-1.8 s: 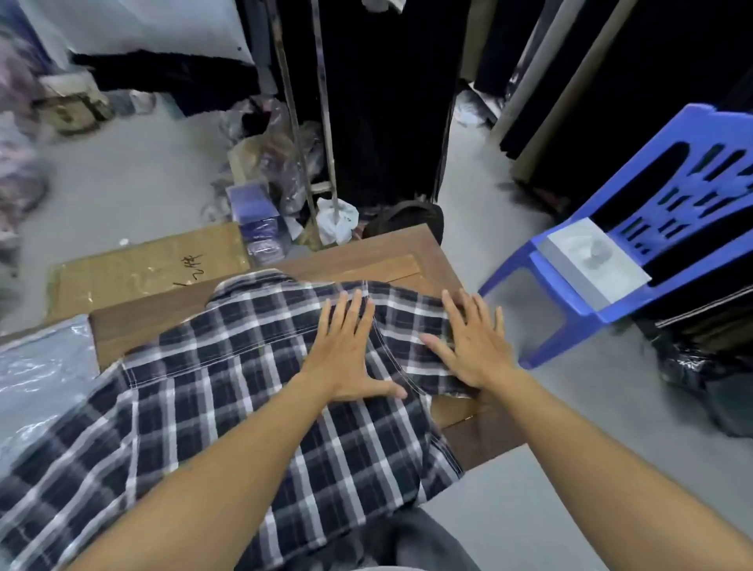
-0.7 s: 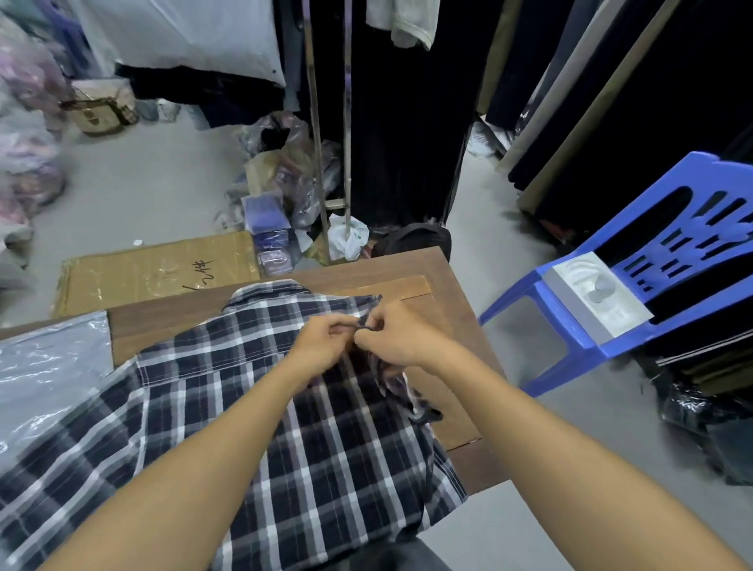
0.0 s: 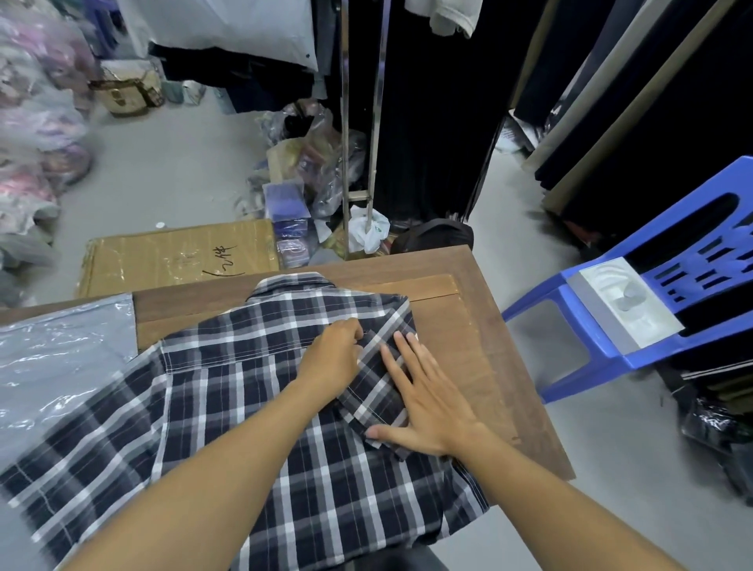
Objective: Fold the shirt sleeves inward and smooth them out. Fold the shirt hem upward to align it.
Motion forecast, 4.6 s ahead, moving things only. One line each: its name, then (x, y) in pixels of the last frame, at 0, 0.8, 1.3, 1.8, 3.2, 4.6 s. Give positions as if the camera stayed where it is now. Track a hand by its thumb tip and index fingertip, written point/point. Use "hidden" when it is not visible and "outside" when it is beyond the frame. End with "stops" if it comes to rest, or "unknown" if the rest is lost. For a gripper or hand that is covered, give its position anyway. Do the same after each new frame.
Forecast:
dark plaid shirt: (308, 430) (308, 435) (299, 438) (287, 437) (304, 444) (285, 279)
left hand: (359, 341)/(361, 332) (366, 358)/(369, 320) (87, 388)/(73, 379) (41, 443)/(15, 453) (203, 373)/(177, 344) (106, 99)/(94, 91)
right hand: (366, 429)/(387, 344) (360, 402)/(391, 318) (165, 449)/(181, 354) (134, 480)/(164, 351) (204, 467)/(217, 379) (403, 102)/(406, 94)

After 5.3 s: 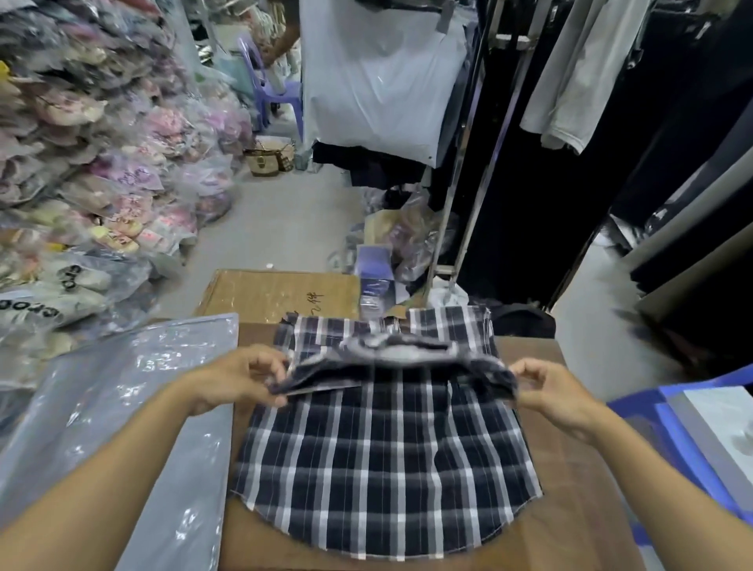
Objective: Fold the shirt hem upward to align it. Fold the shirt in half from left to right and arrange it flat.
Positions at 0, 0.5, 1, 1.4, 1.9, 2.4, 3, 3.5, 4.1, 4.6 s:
dark plaid shirt: (388, 424) (388, 428) (385, 435) (386, 455) (387, 456) (388, 424) (388, 445) (398, 455) (340, 461) (323, 453)
left hand: (284, 411)/(278, 393) (298, 385)/(279, 380) (287, 405)/(289, 406) (272, 433)/(283, 434) (326, 355)/(306, 339) (369, 356)/(354, 323) (381, 414)/(364, 339) (395, 461)/(381, 356) (356, 390)/(355, 384) (304, 364)/(304, 374)
right hand: (503, 406)/(504, 390) (485, 385)/(503, 385) (486, 414)/(485, 415) (485, 466)/(493, 452) (460, 358)/(485, 335) (394, 357)/(409, 326) (477, 372)/(497, 362) (492, 423)/(498, 421) (336, 388)/(354, 373) (314, 387)/(330, 381)

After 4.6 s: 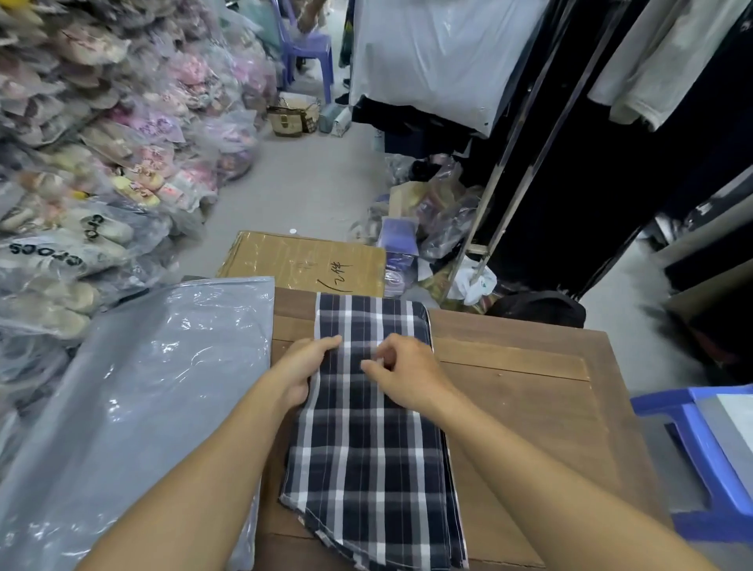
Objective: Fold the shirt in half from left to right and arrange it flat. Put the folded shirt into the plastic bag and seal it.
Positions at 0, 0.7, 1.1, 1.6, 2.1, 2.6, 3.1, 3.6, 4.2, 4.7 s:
dark plaid shirt: (374, 430) (376, 426) (370, 440) (369, 440) (406, 422) (481, 412) (491, 413) (500, 408) stops
translucent gray zip plastic bag: (147, 412) (147, 412) (147, 412) (147, 412) (147, 412) (147, 412) (136, 432) (147, 422) (192, 398) (171, 402)
left hand: (349, 336)/(346, 346) (375, 335)/(364, 303) (373, 339)/(364, 307) (364, 315)/(355, 305) (337, 320)/(336, 330) (384, 417)/(372, 418) (277, 315)/(246, 301) (275, 320)/(261, 311) (317, 346)/(322, 348) (324, 344)/(309, 346)
right hand: (362, 360)/(376, 355) (389, 332)/(407, 303) (379, 377)/(403, 339) (417, 420)/(437, 392) (475, 428)/(472, 415) (535, 355)/(512, 335) (478, 361)/(480, 349) (363, 341)/(356, 336) (342, 362)/(345, 358) (324, 396)/(324, 381)

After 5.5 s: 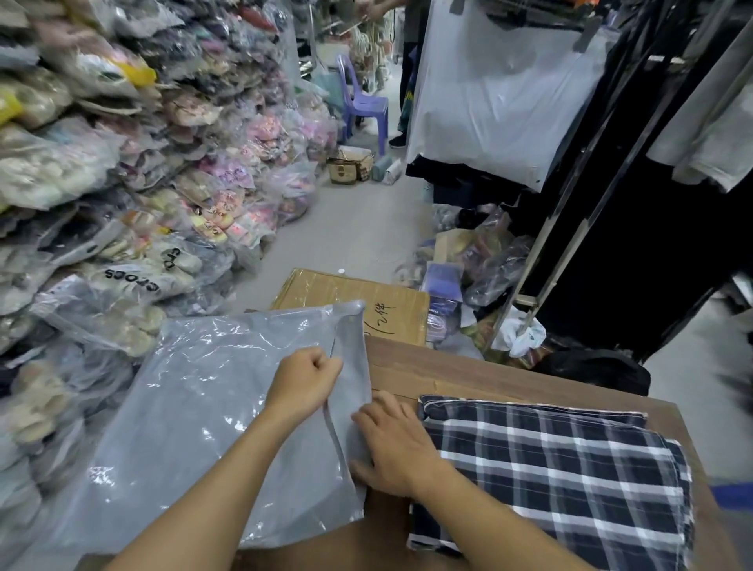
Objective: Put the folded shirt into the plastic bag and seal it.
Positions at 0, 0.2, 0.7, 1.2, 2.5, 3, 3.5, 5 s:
dark plaid shirt: (553, 480) (553, 480) (553, 480) (552, 482) (467, 462) (388, 433) (354, 430) (358, 471)
translucent gray zip plastic bag: (229, 424) (237, 412) (264, 399) (269, 398) (287, 395) (315, 387) (321, 398) (416, 421)
left hand: (332, 364)/(321, 379) (318, 335)/(307, 351) (348, 377)/(358, 372) (368, 389)/(375, 385) (392, 407)/(397, 398) (399, 412)/(412, 402) (417, 419)/(430, 409) (516, 343)/(512, 352)
right hand: (349, 458)/(357, 420) (358, 467)/(375, 434) (405, 435)/(395, 423) (428, 444)/(421, 438) (490, 399)/(491, 382) (433, 382)/(440, 378) (463, 410)/(473, 413) (513, 353)/(508, 363)

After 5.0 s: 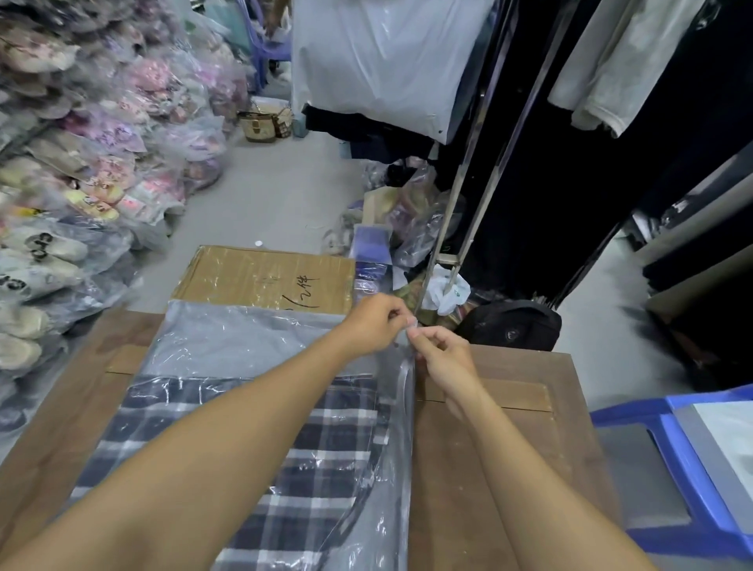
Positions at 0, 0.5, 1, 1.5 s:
dark plaid shirt: (253, 477) (269, 469) (271, 483) (261, 466)
translucent gray zip plastic bag: (259, 447) (269, 450) stops
left hand: (412, 317)/(409, 328) (408, 299)/(401, 313) (397, 303)/(409, 314) (329, 337)/(321, 314)
right hand: (410, 329)/(406, 340) (404, 414)/(412, 422) outside (380, 436)/(397, 446)

